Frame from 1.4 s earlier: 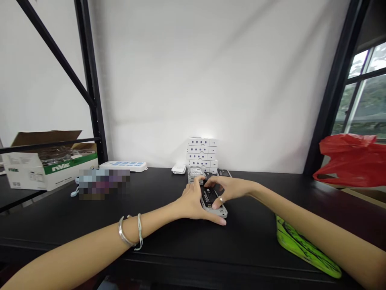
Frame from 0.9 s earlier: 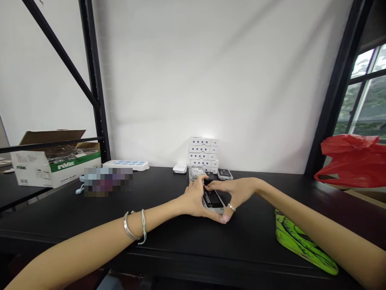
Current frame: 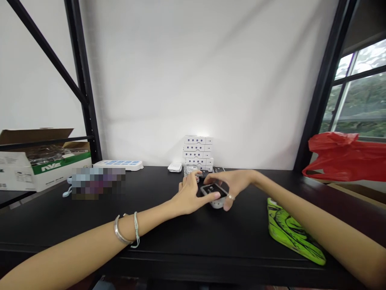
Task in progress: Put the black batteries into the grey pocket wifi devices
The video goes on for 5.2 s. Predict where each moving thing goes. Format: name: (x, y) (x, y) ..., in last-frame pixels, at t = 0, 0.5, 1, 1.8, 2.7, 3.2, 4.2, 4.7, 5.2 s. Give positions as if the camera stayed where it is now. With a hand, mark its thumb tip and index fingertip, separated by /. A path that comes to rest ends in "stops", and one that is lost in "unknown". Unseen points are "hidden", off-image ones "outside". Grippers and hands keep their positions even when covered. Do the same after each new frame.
grey pocket wifi device: (216, 195) (220, 170) stops
black battery: (215, 191) (220, 167) stops
grey pocket wifi device: (191, 170) (191, 170) (193, 172) (203, 196) (207, 201) (230, 185) stops
black battery: (207, 173) (207, 173) (207, 173) (206, 173) (206, 197) (230, 182) (230, 184) (230, 184) hidden
grey pocket wifi device: hidden hidden (195, 176) (195, 176) (195, 176) (195, 174) (205, 194) (207, 202) (207, 201)
black battery: hidden hidden hidden hidden (207, 174) (207, 174) (205, 174) (208, 182) (206, 198)
left hand: (218, 197)/(202, 173) (204, 177)/(196, 166) (199, 179)/(194, 156) (211, 211)/(199, 169) (211, 198)/(200, 170) (202, 182)/(196, 169) (207, 213)/(206, 171) (213, 222)/(203, 173) (212, 221)/(203, 172)
right hand: (228, 209)/(205, 184) (222, 175)/(216, 166) (214, 178)/(208, 168) (208, 185)/(203, 168) (220, 219)/(199, 187) (240, 196)/(225, 182) (207, 183)/(201, 170) (211, 193)/(204, 176) (216, 219)/(198, 194)

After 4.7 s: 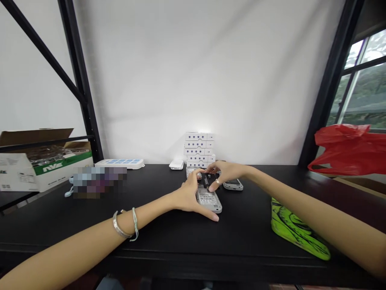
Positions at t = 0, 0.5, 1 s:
grey pocket wifi device: (209, 200) (209, 199) (219, 193)
black battery: (210, 180) (208, 196) (218, 189)
left hand: (215, 220)/(204, 170) (215, 219)/(205, 170) (205, 182)/(195, 165)
right hand: (213, 190)/(205, 173) (218, 217)/(200, 192) (229, 211)/(207, 183)

